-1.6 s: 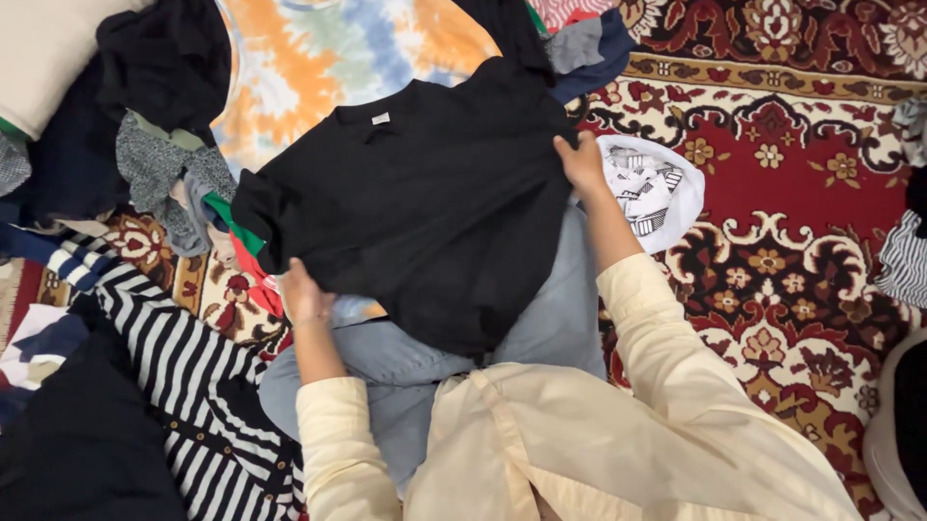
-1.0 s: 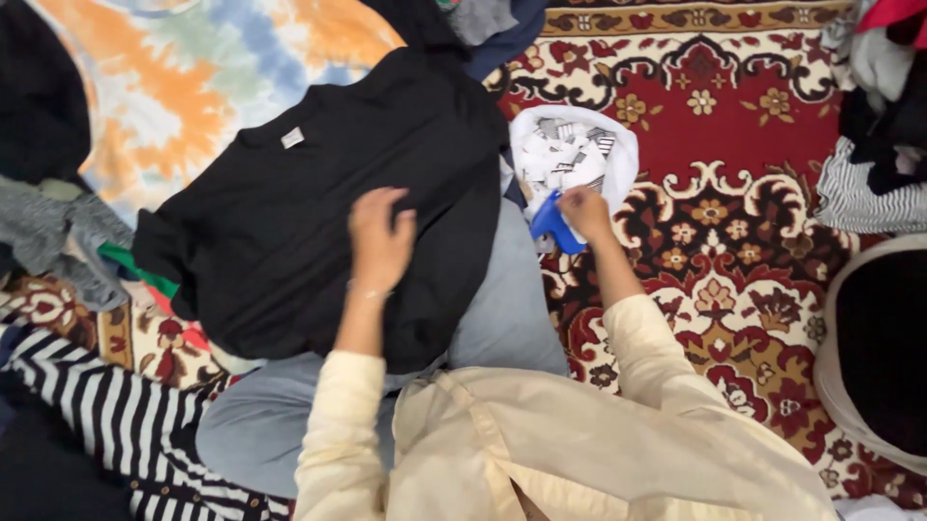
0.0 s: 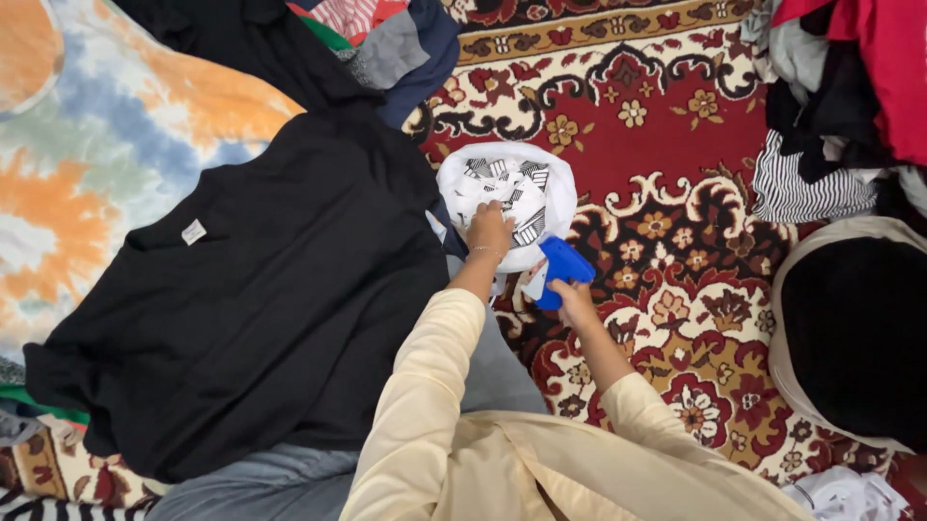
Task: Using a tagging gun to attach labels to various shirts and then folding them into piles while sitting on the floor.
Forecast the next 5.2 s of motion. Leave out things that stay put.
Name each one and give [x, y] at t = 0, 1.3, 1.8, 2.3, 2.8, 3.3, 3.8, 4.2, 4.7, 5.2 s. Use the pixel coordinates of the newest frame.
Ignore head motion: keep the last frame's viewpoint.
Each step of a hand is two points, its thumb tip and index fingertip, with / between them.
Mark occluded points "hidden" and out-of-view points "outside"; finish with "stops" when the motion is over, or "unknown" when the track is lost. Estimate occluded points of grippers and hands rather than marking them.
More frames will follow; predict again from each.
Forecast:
black crew-neck T-shirt: [261, 297] [261, 297] [261, 297] [261, 297] [261, 297] [261, 297] [261, 297] [261, 297] [314, 361] [321, 381]
blue tagging gun: [559, 269] [562, 263] [558, 261] [559, 260] [556, 252] [549, 233] [337, 217] [296, 240] [321, 268] [321, 280]
black-and-white paper tag: hidden [523, 214] [525, 224] [528, 224] [532, 228] [515, 223] [296, 226] [262, 246] [284, 269] [284, 290]
left hand: [509, 219]/[499, 211] [532, 214]/[528, 213] [534, 222]/[532, 214] [529, 222]/[532, 208] [535, 226]/[540, 215] [512, 215]/[517, 202] [264, 244]/[280, 230] [231, 274]/[230, 261] [237, 244]/[241, 251] [271, 284]/[261, 271]
right hand: [543, 283]/[559, 255] [541, 271]/[559, 249] [533, 266]/[550, 246] [534, 264]/[553, 245] [536, 259]/[549, 241] [528, 239]/[525, 226] [321, 245]/[320, 220] [275, 260]/[276, 244] [292, 291]/[296, 268] [305, 309]/[305, 284]

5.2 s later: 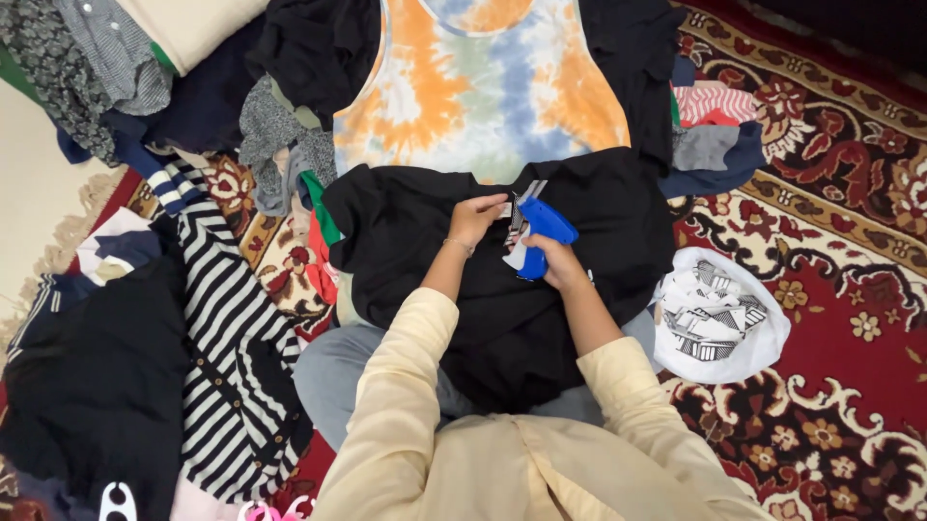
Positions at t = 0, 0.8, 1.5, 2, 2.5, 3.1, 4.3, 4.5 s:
blue tagging gun: [540, 230] [540, 252] stops
black-and-white paper tag: [511, 217] [509, 232] [512, 243] [512, 244] [510, 245] stops
left hand: [505, 207]/[505, 194] [507, 227]/[511, 206] [500, 235]/[515, 218] [502, 237]/[515, 219] [498, 236]/[492, 205] [502, 232]/[490, 203] stops
right hand: [521, 238]/[526, 224] [512, 259]/[528, 240] [520, 261]/[523, 250] [517, 262]/[521, 250] [516, 261]/[521, 246] [513, 264]/[526, 249] [512, 270]/[522, 259] [510, 270]/[520, 261]

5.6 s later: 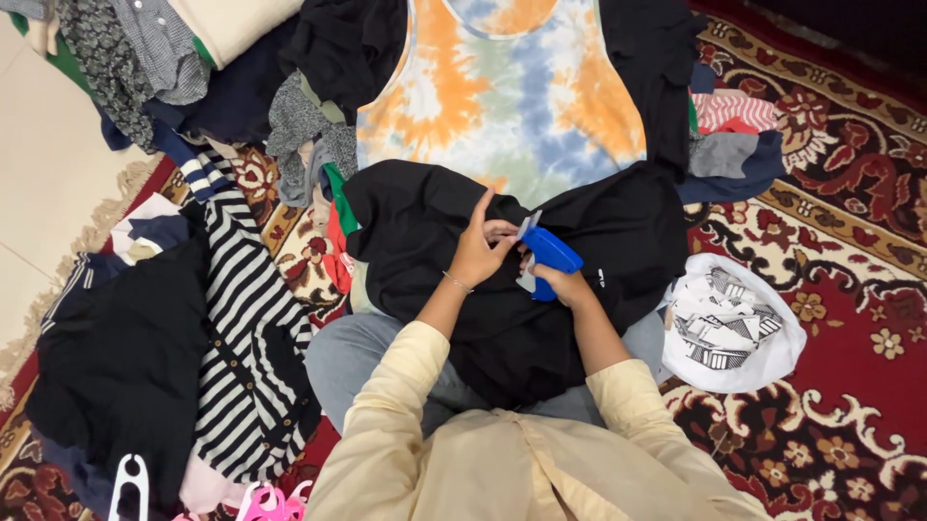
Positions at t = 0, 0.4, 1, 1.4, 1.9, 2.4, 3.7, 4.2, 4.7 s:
black crew-neck T-shirt: [510, 294] [509, 296] [509, 291] [509, 292] [504, 289] [502, 294] [504, 259] stops
blue tagging gun: [549, 256] [549, 257] [545, 255] [546, 254] [541, 250] [544, 251] [681, 292] [725, 321] [686, 326]
black-and-white paper tag: [517, 246] [514, 249] [509, 252] [509, 250] [506, 244] [508, 241] [505, 230] stops
left hand: [511, 240]/[488, 189] [516, 245]/[492, 191] [503, 235]/[487, 194] [504, 236]/[490, 196] [508, 240]/[487, 195] [507, 235]/[482, 190] [624, 289]/[632, 265] [658, 386]/[673, 383] [618, 318]/[633, 313]
right hand: [522, 266]/[528, 260] [527, 271]/[521, 258] [527, 266]/[521, 265] [524, 252]/[523, 269] [523, 249]/[525, 267] [524, 251]/[521, 262] [671, 279]/[645, 280] [700, 315]/[709, 312] [682, 337]/[707, 331]

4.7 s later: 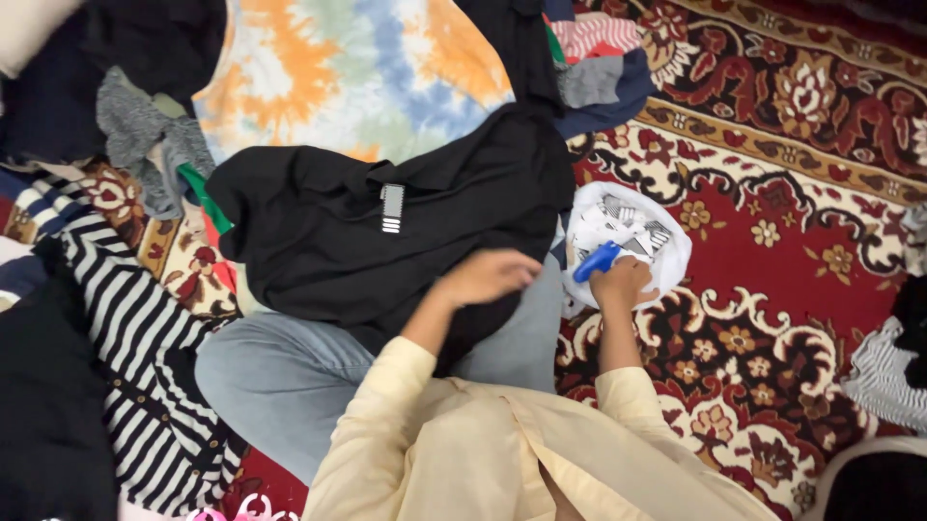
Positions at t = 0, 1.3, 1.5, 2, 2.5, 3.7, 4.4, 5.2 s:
black crew-neck T-shirt: [398, 239] [400, 209] [390, 146] [356, 103] [362, 85] [354, 138] [346, 159] [371, 154]
blue tagging gun: [595, 262] [600, 283] stops
black-and-white paper tag: [391, 208] [380, 88] outside outside outside outside hidden hidden
left hand: [518, 275]/[532, 266] [258, 112]/[247, 107] [201, 13]/[194, 12] [193, 23]/outside outside [277, 235]/[276, 250] [272, 275]/[275, 277] [305, 286]/[292, 289]
right hand: [595, 274]/[616, 262] [490, 25]/[495, 25] outside outside outside [531, 180]/[540, 181] [557, 201]/[561, 197] [577, 190]/[585, 187]

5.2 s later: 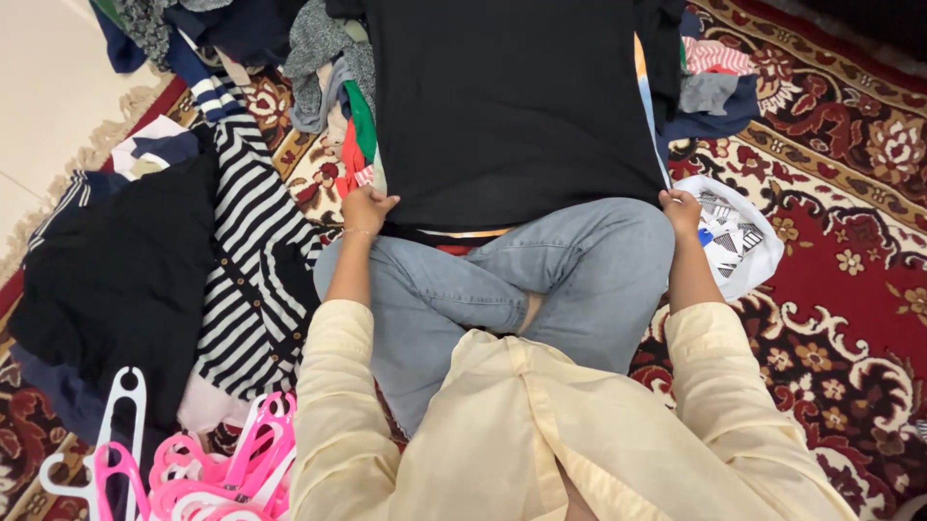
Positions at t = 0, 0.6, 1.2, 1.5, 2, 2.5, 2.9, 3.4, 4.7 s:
black crew-neck T-shirt: [510, 80] [512, 82] [511, 90] [510, 88] [511, 93] [504, 84] [481, 121] stops
black top: [119, 275] [119, 275] [119, 275] [119, 275] [119, 275] [119, 275] [119, 275] [119, 275] [119, 296]
left hand: [396, 200]/[382, 201] [418, 211]/[381, 167] [378, 199]/[381, 195] [365, 206]/[369, 200] [384, 227]/[387, 225] [416, 208]/[398, 166] [405, 212]/[393, 176] [240, 300]/[234, 293] [171, 392]/[146, 381]
right hand: [660, 189]/[668, 188] [658, 191]/[663, 190] [657, 195]/[662, 192] [660, 196]/[670, 193] [660, 202]/[646, 197] [622, 197]/[636, 143] [609, 199]/[619, 156] [320, 269]/[306, 245] [264, 349]/[253, 344]

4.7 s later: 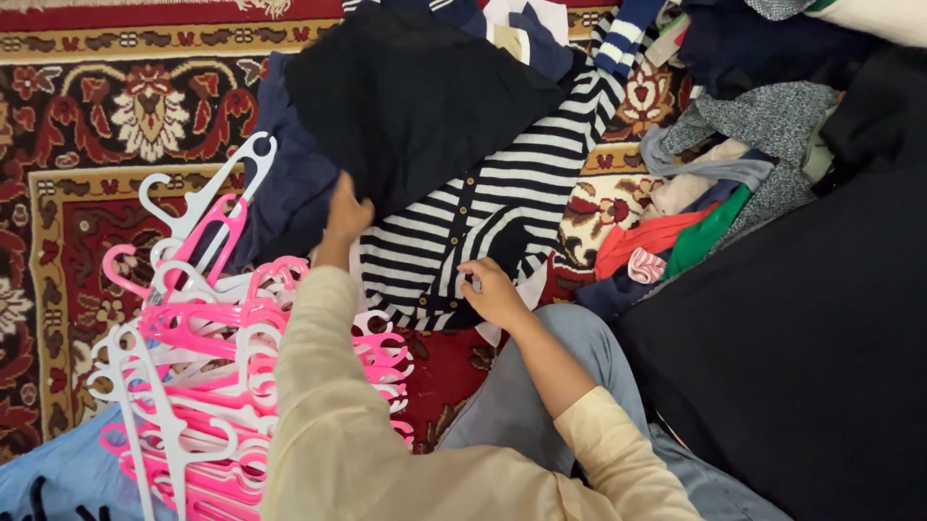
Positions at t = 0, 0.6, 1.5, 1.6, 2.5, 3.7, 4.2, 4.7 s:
black top: [413, 101] [461, 184] [451, 122] stops
navy polo shirt: [287, 166] [287, 166] [388, 130] [394, 127] [431, 227] [413, 308] [403, 291] [428, 357]
left hand: [365, 207]/[363, 181] [416, 204]/[377, 192] [409, 171]/[402, 153] [413, 170]/[402, 151] [463, 311]/[474, 310] [408, 393]/[429, 371] [366, 276]/[350, 266] [386, 255]/[399, 257]
right hand: [463, 285]/[459, 269] [469, 293]/[466, 278] [503, 271]/[504, 255] [501, 269]/[502, 253] [501, 263]/[508, 246] [490, 296]/[471, 266] [472, 338]/[478, 291] [486, 321]/[483, 286]

